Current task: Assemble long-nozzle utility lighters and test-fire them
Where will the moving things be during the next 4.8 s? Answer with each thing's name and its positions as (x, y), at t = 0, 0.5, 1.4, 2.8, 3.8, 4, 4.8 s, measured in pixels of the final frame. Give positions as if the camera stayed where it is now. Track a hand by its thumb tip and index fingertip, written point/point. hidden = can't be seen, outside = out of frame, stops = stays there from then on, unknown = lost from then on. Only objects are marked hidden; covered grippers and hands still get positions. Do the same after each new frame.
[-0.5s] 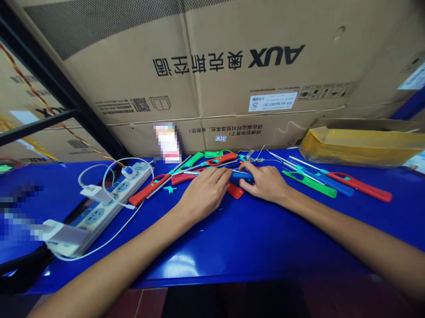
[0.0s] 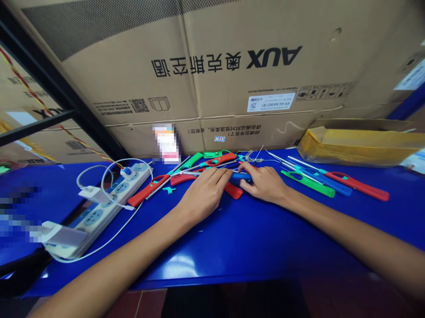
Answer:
blue long-nozzle lighter: (236, 176) (236, 175) (226, 170) (231, 178) (232, 179) (233, 178) (226, 168)
left hand: (226, 184)/(235, 173) (227, 184)/(236, 173) (214, 174)/(217, 165) (220, 180)/(227, 173) (219, 179)/(229, 173) (218, 178)/(231, 169) (238, 183)/(232, 182)
right hand: (243, 179)/(240, 170) (242, 179)/(240, 169) (237, 176)/(232, 165) (234, 183)/(230, 183) (234, 186)/(227, 186) (233, 185)/(225, 183) (229, 191)/(219, 189)

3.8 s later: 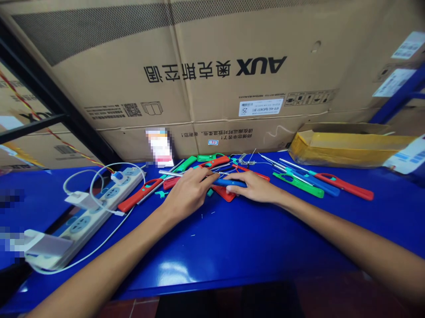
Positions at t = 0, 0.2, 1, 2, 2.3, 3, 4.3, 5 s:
blue long-nozzle lighter: (224, 182) (225, 181) (218, 171) (211, 175) (217, 174) (239, 183) (244, 182) (226, 184)
left hand: (211, 182)/(221, 176) (210, 181)/(223, 172) (229, 186)/(224, 185) (223, 191)/(233, 182) (220, 183)/(218, 177) (226, 180)/(226, 182) (227, 178)/(230, 178) (224, 191)/(219, 178)
right hand: (227, 189)/(220, 189) (225, 188)/(218, 186) (220, 194)/(211, 193) (218, 197)/(218, 206) (225, 185)/(223, 190) (235, 186)/(244, 191) (240, 183)/(253, 186) (230, 191)/(234, 196)

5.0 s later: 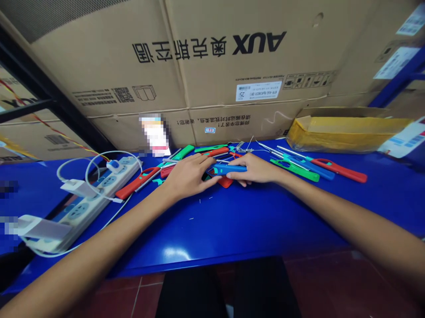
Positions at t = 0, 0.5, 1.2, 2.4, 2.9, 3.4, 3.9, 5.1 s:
blue long-nozzle lighter: (222, 170) (221, 174) (214, 165) (227, 160) (226, 160) (222, 160) (224, 165) (225, 165)
left hand: (221, 177)/(216, 165) (221, 181)/(213, 173) (208, 171)/(205, 162) (233, 204)/(235, 205) (230, 201)/(232, 203) (205, 167)/(210, 166) (211, 174)/(217, 164) unknown
right hand: (227, 176)/(231, 181) (221, 179)/(217, 171) (225, 166)/(222, 164) (233, 162)/(233, 155) (233, 163)/(231, 158) (230, 163)/(232, 161) (230, 168)/(230, 163) (232, 171)/(227, 164)

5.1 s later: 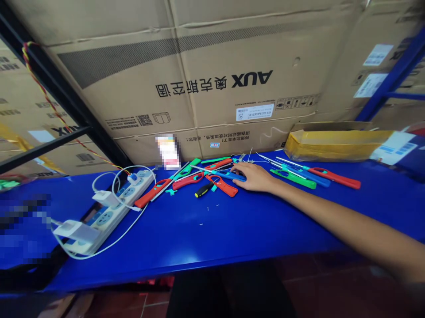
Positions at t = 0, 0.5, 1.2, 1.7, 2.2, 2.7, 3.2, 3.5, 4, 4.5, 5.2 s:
right hand: (235, 181)/(231, 174) (233, 180)/(229, 174) (242, 162)/(237, 162) (246, 163)/(238, 161) (246, 163)/(242, 162) (245, 163)/(242, 163) (243, 162)/(240, 162) (242, 162)/(239, 163) (243, 162)/(240, 163) (242, 161)/(237, 159) (239, 165)/(233, 161)

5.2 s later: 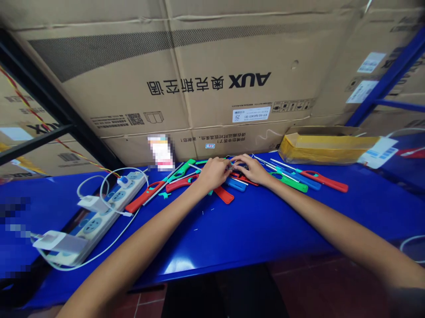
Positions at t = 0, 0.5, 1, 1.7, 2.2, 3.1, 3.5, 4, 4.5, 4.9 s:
small lighter inner mechanism: (231, 164) (216, 167) (214, 167) (219, 176) stops
left hand: (231, 171)/(231, 168) (212, 167)/(211, 166) (209, 167)/(208, 165) (219, 179)/(220, 175) (218, 179)/(217, 177) stops
right hand: (234, 167)/(229, 163) (239, 161)/(234, 161) (243, 159)/(242, 161) (226, 175)/(221, 177) stops

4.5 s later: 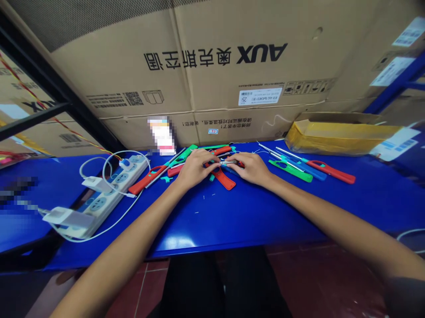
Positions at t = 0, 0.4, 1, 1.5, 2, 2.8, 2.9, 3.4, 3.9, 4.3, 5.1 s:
small lighter inner mechanism: (223, 163) (223, 162) (223, 162) (222, 163) (222, 164) (223, 165) (223, 166) (214, 159) (215, 167) (212, 171) (208, 175)
left hand: (222, 163)/(220, 163) (220, 164)/(218, 164) (220, 164)/(219, 164) (219, 163)/(218, 163) (219, 166)/(218, 166) (222, 167)/(225, 161) (222, 169)/(225, 163) (210, 160)/(213, 158) (211, 168)/(213, 168) (205, 172)/(209, 170) (202, 176)/(202, 174)
right hand: (228, 164)/(225, 162) (228, 164)/(225, 163) (228, 164)/(224, 162) (228, 162)/(224, 162) (227, 164)/(223, 163) (225, 168)/(223, 167) (225, 168)/(223, 168) (220, 186)/(224, 174) (226, 180)/(229, 172) stops

